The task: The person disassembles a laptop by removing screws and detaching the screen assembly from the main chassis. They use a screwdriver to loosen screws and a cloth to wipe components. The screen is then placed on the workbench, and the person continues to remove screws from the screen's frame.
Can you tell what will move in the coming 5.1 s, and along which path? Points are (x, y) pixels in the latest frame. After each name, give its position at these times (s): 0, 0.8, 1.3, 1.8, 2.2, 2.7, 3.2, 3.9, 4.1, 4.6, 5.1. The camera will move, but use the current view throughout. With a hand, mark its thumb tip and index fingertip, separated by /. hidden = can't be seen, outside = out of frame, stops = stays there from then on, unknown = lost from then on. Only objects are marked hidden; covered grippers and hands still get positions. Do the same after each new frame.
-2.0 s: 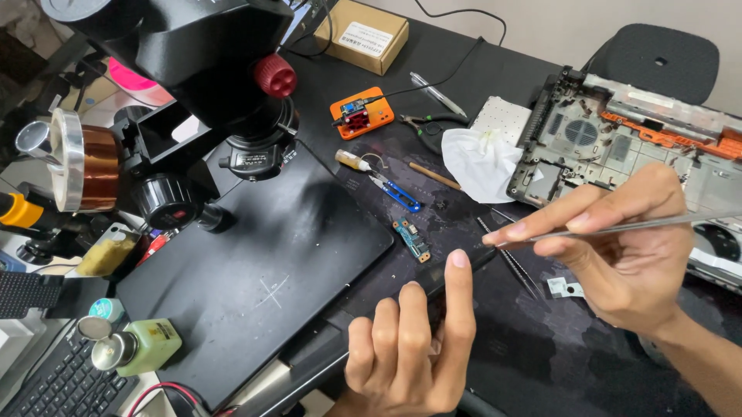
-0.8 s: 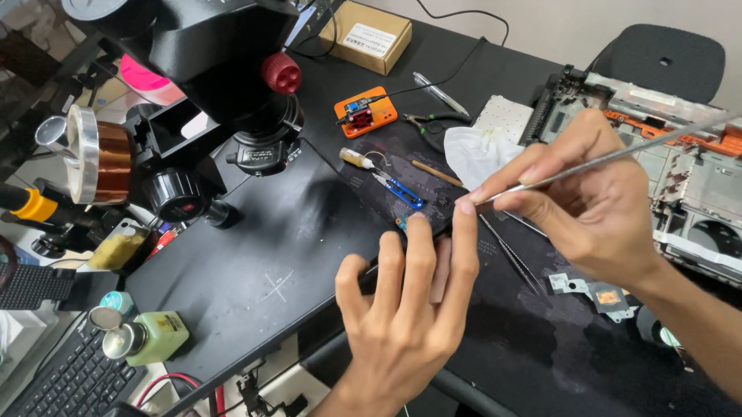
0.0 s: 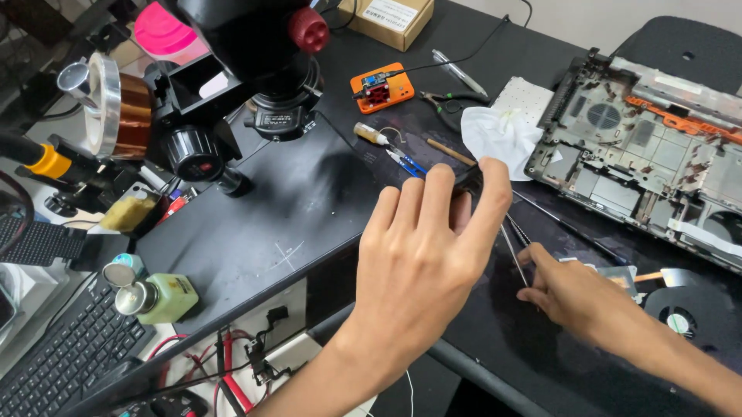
black Acer laptop screen assembly: (284, 307) (314, 330) (406, 290) (361, 329) (358, 329) (342, 327) (340, 334) (331, 338) (330, 330) (353, 330) (353, 330)
metal pry tool: (515, 257) (529, 265) stops
green pump bottle with metal lid: (166, 298) (166, 298) (166, 298) (166, 298) (166, 298) (166, 298) (166, 298) (166, 298) (158, 309) (154, 312) (164, 296)
left hand: (451, 200)/(485, 160) (472, 200)/(489, 148) (318, 161)/(271, 128) (267, 228)/(240, 217) (275, 241)/(248, 230) (271, 237)/(265, 228) (266, 245)/(261, 231) (279, 248)/(257, 228) (273, 246)/(251, 233) (273, 282)/(252, 278) (156, 355)/(154, 343)
right hand: (514, 294)/(519, 261) (479, 261)/(471, 219) (469, 193)/(471, 152) (363, 209)/(363, 179) (349, 213)/(353, 197) (304, 235)/(299, 213) (292, 233)/(276, 218) (147, 311)/(107, 272) (160, 324)/(131, 284) (164, 325)/(143, 288) (182, 332)/(146, 292)

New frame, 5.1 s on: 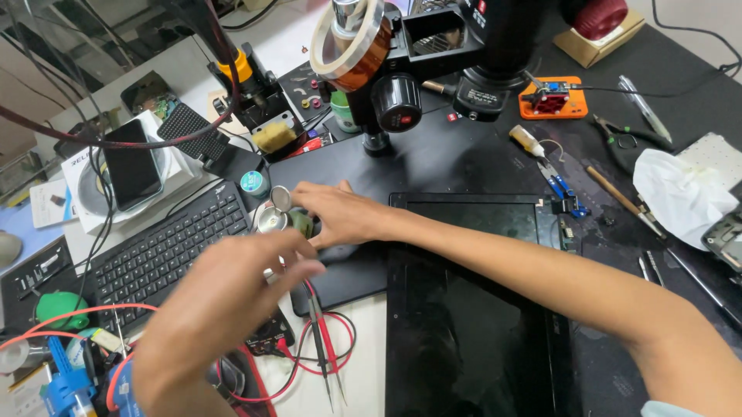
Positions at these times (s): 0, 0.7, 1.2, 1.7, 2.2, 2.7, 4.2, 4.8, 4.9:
black Acer laptop screen assembly: (478, 319) (478, 319) (485, 318) (496, 313) (490, 318) (491, 317) (500, 316) (493, 320) (494, 321)
metal pry tool: (643, 269) (643, 269) (643, 269) (643, 269) (659, 318) hidden (557, 146) (566, 135) (541, 152)
green pump bottle with metal lid: (288, 222) (515, 173) (475, 129) (466, 131) stops
left hand: (313, 272)/(307, 260) (352, 208)/(335, 202) (419, 230)/(387, 197) (433, 217)/(421, 184) (436, 202)/(431, 188) (448, 211)/(444, 192) (462, 219)/(461, 198) (457, 220)/(456, 201) (455, 221)/(454, 203)
right hand: (302, 260)/(281, 213) (527, 205)/(516, 160) (483, 145)/(485, 111) (612, 222)/(609, 208) (656, 345)/(666, 312) unknown

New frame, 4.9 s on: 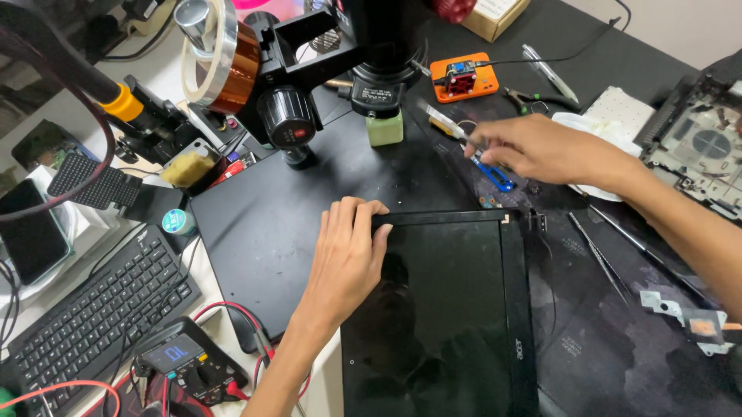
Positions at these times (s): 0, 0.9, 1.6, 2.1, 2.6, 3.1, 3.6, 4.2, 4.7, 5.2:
black Acer laptop screen assembly: (441, 327) (439, 297) (436, 288) (437, 291) (432, 316) (436, 331) (424, 350) (409, 274) (442, 246) (433, 293)
metal pry tool: (464, 137) (425, 188) stops
thin black power cable: (562, 59) (594, 36) (587, 52) (589, 44) (584, 74) stops
left hand: (386, 228)/(380, 209) (384, 225)/(380, 208) (383, 225)/(379, 207) (383, 226)/(378, 208) (387, 231)/(381, 216) (364, 275)/(328, 244) (361, 342)/(332, 314) (343, 287)/(335, 257) (416, 269)/(474, 234) (428, 319)/(488, 267)
right hand: (483, 160)/(472, 152) (492, 64)/(495, 42) (483, 64)/(483, 61) (493, 68)/(496, 54) (435, 231)/(432, 199) (424, 235)/(428, 215) (425, 233)/(434, 215) (536, 212)/(545, 186) (576, 233)/(582, 224) (565, 254)/(585, 228)

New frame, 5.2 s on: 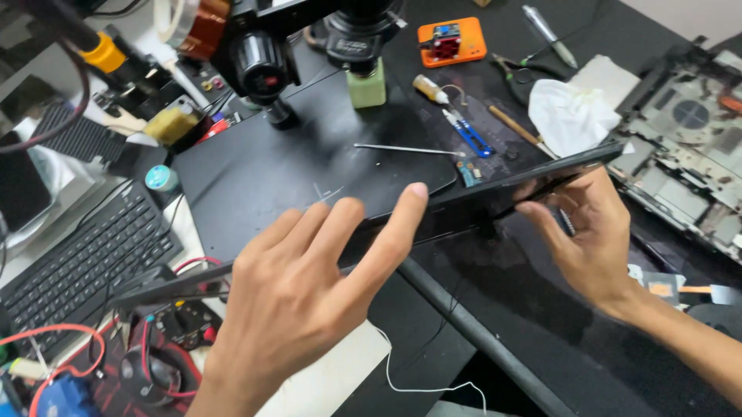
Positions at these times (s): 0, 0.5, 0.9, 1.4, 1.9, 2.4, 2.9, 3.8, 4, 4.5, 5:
black Acer laptop screen assembly: (388, 237) (430, 318) (430, 311) (397, 288) (332, 246) (346, 248) (339, 244) (328, 247) (328, 242) (327, 236) (326, 266)
metal pry tool: (409, 149) (409, 149) (409, 149) (418, 157) (662, 72) (678, 81) (620, 1) (629, 114) (632, 186) (627, 84) (476, 104)
left hand: (370, 249)/(418, 192) (557, 337)/(583, 321) (560, 352)/(577, 321) (493, 270)/(528, 249) (463, 208)/(488, 170) (462, 203)/(473, 157) (462, 204)/(478, 159) (459, 203)/(471, 153) (461, 201)/(470, 153) (380, 225)/(371, 182) (335, 254)/(307, 238)
right hand: (524, 208)/(543, 181) (565, 285)/(576, 255) (477, 167)/(473, 144) (445, 168)/(439, 154) (665, 52)/(626, 78) (578, 126)/(600, 97) (564, 105)/(562, 75) (550, 138)/(559, 120) (542, 158)/(544, 151) (556, 125)/(568, 99) (383, 207)/(377, 177)

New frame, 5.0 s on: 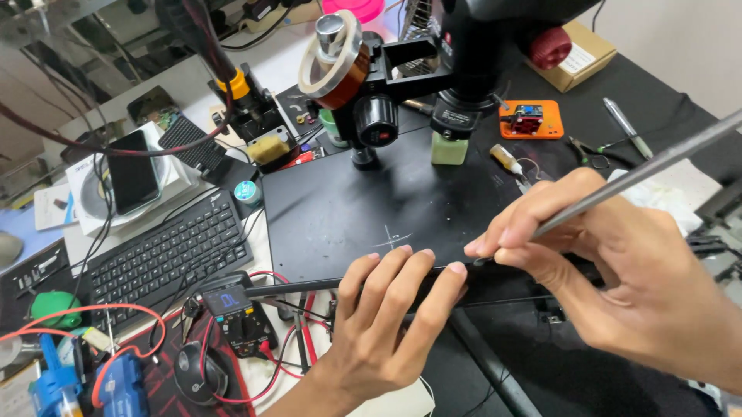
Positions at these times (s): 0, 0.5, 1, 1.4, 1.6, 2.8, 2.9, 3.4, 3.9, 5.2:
black Acer laptop screen assembly: (446, 292) (445, 280) (458, 275) (453, 281) (451, 290) (426, 290) (427, 292) (419, 296) (423, 302) (406, 297)
metal pry tool: (620, 183) (546, 197) (500, 121) (541, 222) (530, 212) (429, 192) (416, 148) (395, 172) (368, 154) (332, 171)
left hand: (449, 284)/(442, 264) (421, 278)/(395, 261) (422, 272)/(400, 261) (419, 277)/(391, 264) (389, 289)/(361, 274) (366, 285)/(313, 270) (369, 287)/(314, 272) (373, 297)/(298, 287) (372, 295)/(298, 283) (344, 283)/(256, 272)
right hand: (521, 253)/(529, 227) (473, 250)/(473, 225) (464, 213)/(461, 193) (468, 254)/(474, 230) (471, 246)/(481, 220) (379, 258)/(373, 237) (380, 241)/(378, 220) (348, 270)/(345, 246) (347, 248)/(346, 231) (294, 259)/(288, 240)

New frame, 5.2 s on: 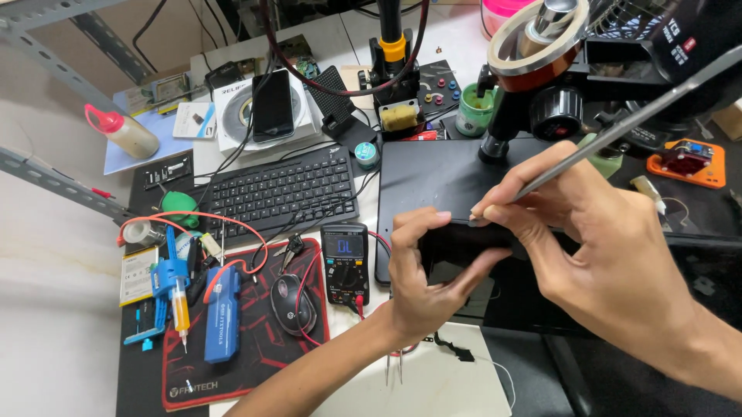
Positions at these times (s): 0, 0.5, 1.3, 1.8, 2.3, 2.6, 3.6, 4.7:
black Acer laptop screen assembly: (591, 287) (603, 287) (631, 293) (640, 293) (628, 284) (628, 271) (555, 337) (577, 351)
metal pry tool: (603, 139) (573, 122) (542, 288) (662, 216) outside outside (699, 247) outside
left hand: (500, 257)/(439, 217) (501, 258)/(442, 221) (493, 261)/(434, 223) (498, 252)/(447, 215) (502, 253)/(450, 216) (494, 248)/(443, 213) (443, 321)/(405, 316) (695, 328)/(714, 320)
right hand: (505, 214)/(512, 193) (491, 208)/(498, 192) (489, 247)/(476, 230) (506, 237)/(515, 216) outside outside (653, 282)/(685, 279) outside

